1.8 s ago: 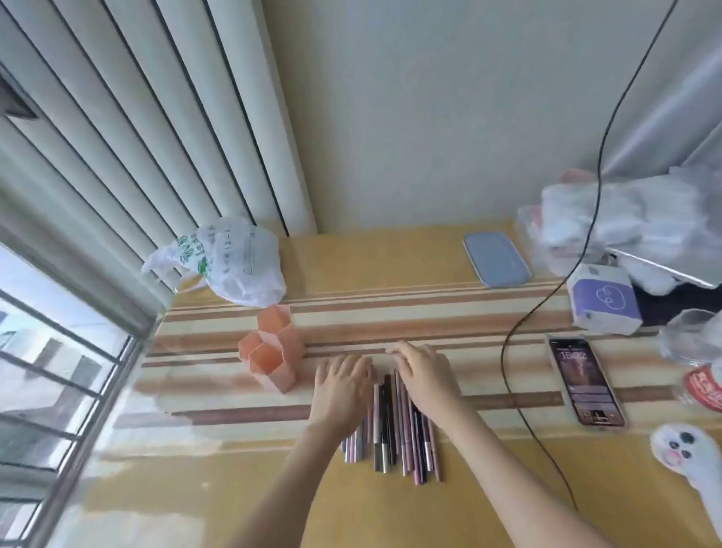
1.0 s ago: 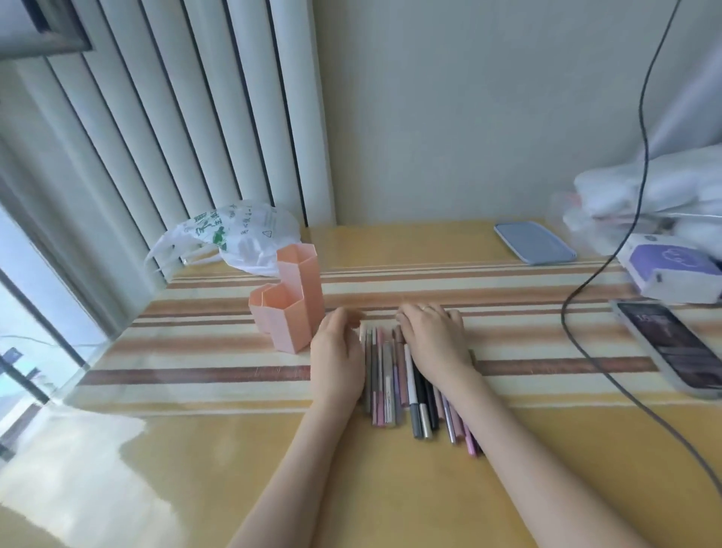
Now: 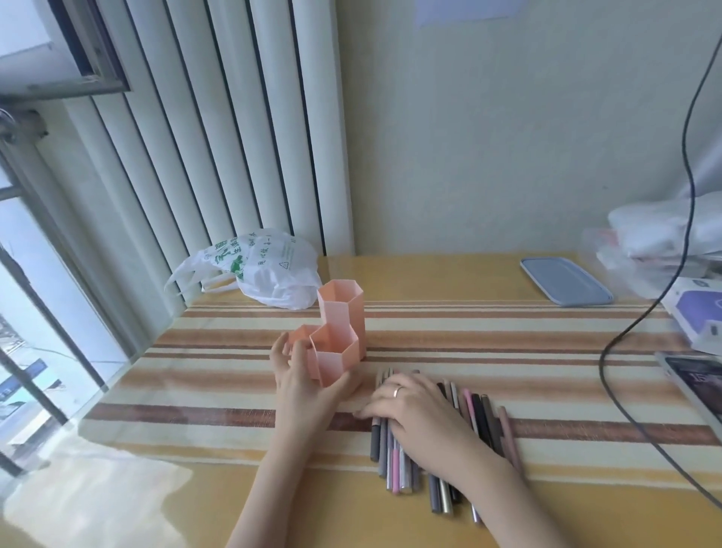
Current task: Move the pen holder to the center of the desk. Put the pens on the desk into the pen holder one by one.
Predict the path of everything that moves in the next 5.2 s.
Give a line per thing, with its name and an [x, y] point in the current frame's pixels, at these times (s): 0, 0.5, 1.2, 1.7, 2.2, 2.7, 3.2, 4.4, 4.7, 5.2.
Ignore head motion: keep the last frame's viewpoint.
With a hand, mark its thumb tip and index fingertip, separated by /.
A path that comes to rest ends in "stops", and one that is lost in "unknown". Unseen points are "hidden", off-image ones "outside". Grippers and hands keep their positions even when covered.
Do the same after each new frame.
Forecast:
pink hexagonal pen holder: [334, 333] [349, 337] [356, 337] [360, 337] [359, 337] [356, 338] [346, 334] [335, 330] stops
white pen with gray cap: [376, 435] [376, 435] [366, 368] [374, 334] [364, 343] [353, 348] [338, 338] stops
gray pen: [384, 447] [384, 447] [384, 447] [384, 447] [384, 447] [384, 447] [384, 447] [399, 351] [381, 351] [348, 380]
left hand: [361, 375]/[326, 342] [369, 379]/[344, 336] [378, 379]/[342, 336] [380, 380]/[346, 356] [380, 380]/[347, 356] [381, 379]/[345, 359] [372, 368]/[323, 328] [355, 371]/[370, 345] [393, 363]/[372, 370] [359, 349]/[355, 369]
right hand: [393, 407]/[352, 407] [371, 424]/[357, 422] [381, 367]/[370, 353] [401, 308]/[406, 286] [383, 325]/[385, 304] [375, 341]/[372, 312] [403, 352]/[395, 344] [419, 320]/[428, 324] [402, 322]/[406, 334] [363, 312]/[351, 324]

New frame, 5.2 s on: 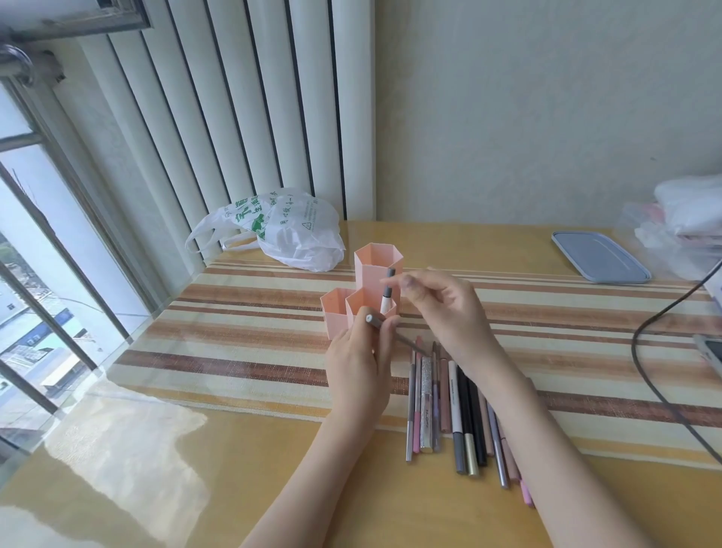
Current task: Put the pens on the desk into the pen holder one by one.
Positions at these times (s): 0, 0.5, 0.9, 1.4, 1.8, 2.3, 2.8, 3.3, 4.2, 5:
pink hexagonal pen holder: [365, 289] [365, 289] [365, 289] [369, 298] [372, 299] [368, 298] [375, 299] [381, 305] [387, 312] [365, 300]
gray pen: [397, 337] [402, 351] [406, 324] [401, 287] [389, 298] [373, 317] stops
slim silver-lilac pen: [411, 407] [411, 407] [411, 407] [411, 407] [411, 407] [411, 407] [399, 416] [415, 442] [472, 245] [406, 254]
left hand: [389, 311]/[382, 332] [384, 312]/[375, 333] [387, 326]/[374, 327] [393, 319]/[348, 303] [396, 322]/[353, 311] [391, 319]/[350, 310] [398, 329]/[358, 302] [386, 341]/[364, 290] [384, 342]/[359, 298] [373, 327]/[338, 294]
right hand: [397, 273]/[382, 286] [378, 298]/[382, 286] [400, 272]/[402, 276] [425, 255]/[433, 251] [407, 273]/[396, 267] [402, 339]/[416, 329] [396, 345]/[410, 351] [398, 351]/[406, 341] [519, 217]/[543, 199] [411, 320]/[429, 318]

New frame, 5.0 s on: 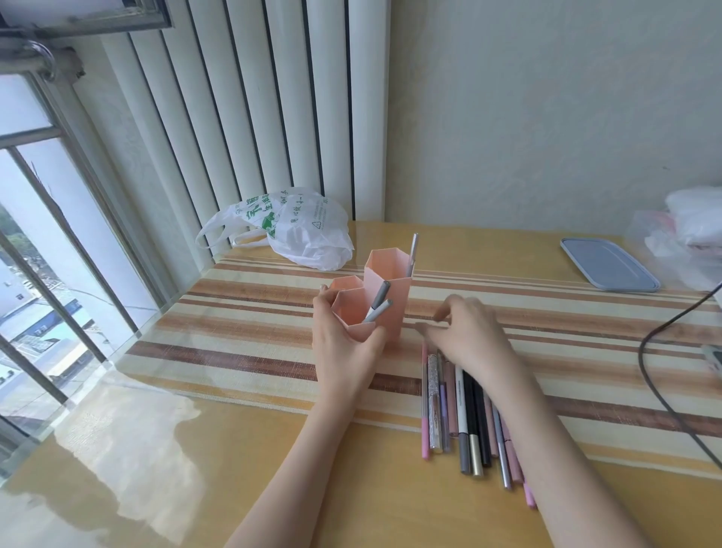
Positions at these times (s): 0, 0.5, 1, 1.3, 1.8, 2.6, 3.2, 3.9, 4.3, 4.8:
slim pink and silver pen: [425, 400] [427, 403] [515, 240] [473, 251] [431, 278] [397, 253] stops
thick patterned silver pen: [434, 403] [434, 403] [434, 403] [434, 403] [434, 403] [434, 403] [421, 397] [385, 334] [415, 252] [380, 299]
left hand: [381, 326]/[348, 293] [382, 331]/[356, 290] [384, 327]/[355, 286] [394, 325]/[354, 286] [394, 322]/[356, 286] [387, 322]/[351, 283] [396, 328]/[370, 288] [395, 318]/[354, 287] [409, 328]/[368, 289] [407, 327]/[369, 289]
right hand: [418, 320]/[436, 319] [419, 331]/[435, 349] [575, 219]/[591, 219] [516, 233]/[546, 224] [448, 266]/[443, 271] [413, 377]/[423, 352] [433, 378]/[414, 362] [398, 352]/[399, 340] [410, 271]/[446, 212] [402, 276]/[390, 282]

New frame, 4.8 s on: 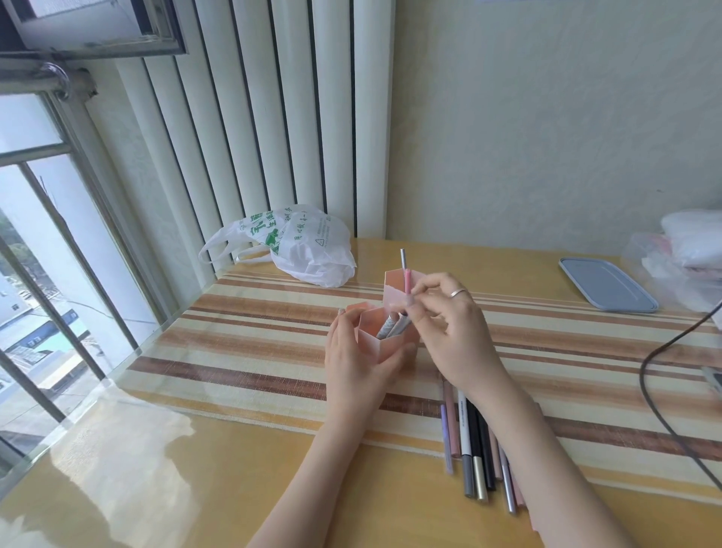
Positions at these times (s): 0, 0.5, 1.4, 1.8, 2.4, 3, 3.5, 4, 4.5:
slim purple pen: [446, 425] [446, 425] [465, 326] [510, 260] [428, 269] stops
dusty pink pen: [453, 420] [453, 420] [453, 420] [453, 420] [453, 420] [453, 410] [433, 300] [393, 318] [395, 316]
left hand: [410, 346]/[373, 308] [413, 344]/[371, 307] [392, 350]/[373, 310] [403, 348]/[371, 308] [402, 340]/[360, 308] [394, 342]/[365, 304] [400, 343]/[374, 307] stops
right hand: [406, 296]/[394, 302] [423, 358]/[445, 349] [477, 276]/[482, 258] [560, 236]/[593, 236] [458, 281]/[455, 276] [435, 344]/[434, 338] [478, 248]/[501, 230] [411, 287]/[414, 285] [455, 333]/[459, 329]

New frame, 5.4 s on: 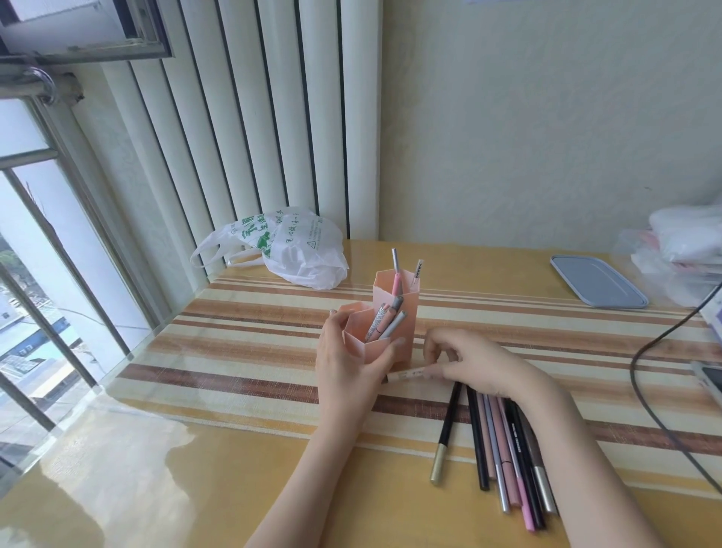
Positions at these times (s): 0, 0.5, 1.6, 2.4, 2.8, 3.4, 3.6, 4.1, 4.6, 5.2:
white marker with gray cap: [415, 373] [426, 282] [396, 280] [421, 279] [389, 304] [390, 317] stops
black pen with gold cap: [446, 433] [446, 433] [446, 433] [446, 433] [446, 433] [446, 433] [446, 433] [437, 315] [407, 295] [384, 319]
left hand: [402, 341]/[366, 309] [391, 335]/[350, 310] [395, 338]/[352, 309] [399, 341]/[356, 311] [400, 342]/[360, 310] [397, 337]/[356, 311] [395, 335]/[356, 313] [390, 336]/[346, 309] [406, 344]/[361, 312] [402, 343]/[361, 309]
right hand: [419, 372]/[426, 366] [450, 289]/[432, 286] [400, 296]/[436, 205] [412, 295]/[436, 207] [385, 301]/[399, 263] [447, 356]/[434, 352] [454, 432]/[428, 410] [429, 333]/[430, 313] [398, 300]/[421, 242] [423, 283]/[406, 266]

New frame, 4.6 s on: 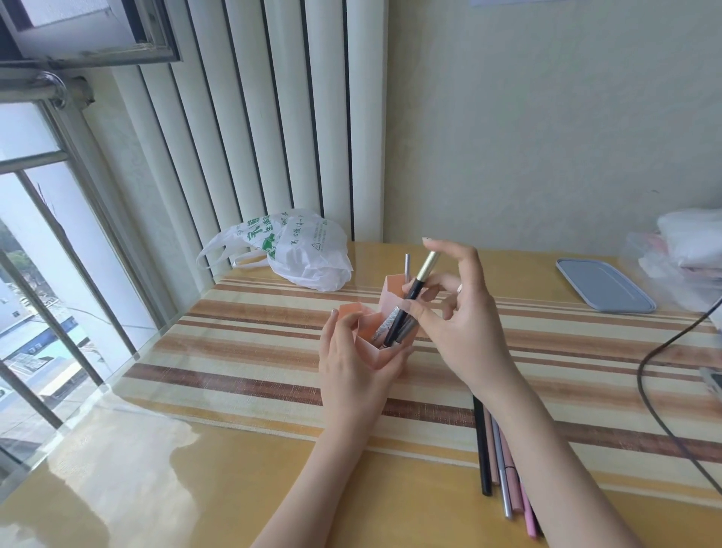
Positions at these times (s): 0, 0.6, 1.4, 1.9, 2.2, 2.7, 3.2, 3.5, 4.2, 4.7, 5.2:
black pen with gold cap: [411, 298] [389, 322] stops
black pen: [482, 445] [482, 445] [451, 438] [414, 415] [434, 348] [450, 321] [426, 307] [415, 302] [396, 312] [387, 328] [387, 328]
slim rose-beige pencil: [492, 447] [492, 447] [492, 447] [492, 447] [492, 447] [492, 447] [492, 447] [492, 447] [492, 447] [492, 447] [445, 427]
right hand: [401, 303]/[424, 245] [427, 286]/[410, 269] [427, 385]/[427, 371] [421, 398]/[418, 391] [456, 351]/[455, 347] [439, 341]/[451, 249] [422, 297]/[439, 244] [429, 277]/[440, 256] [417, 284]/[400, 274] [443, 276]/[423, 269] [446, 409]/[434, 399]

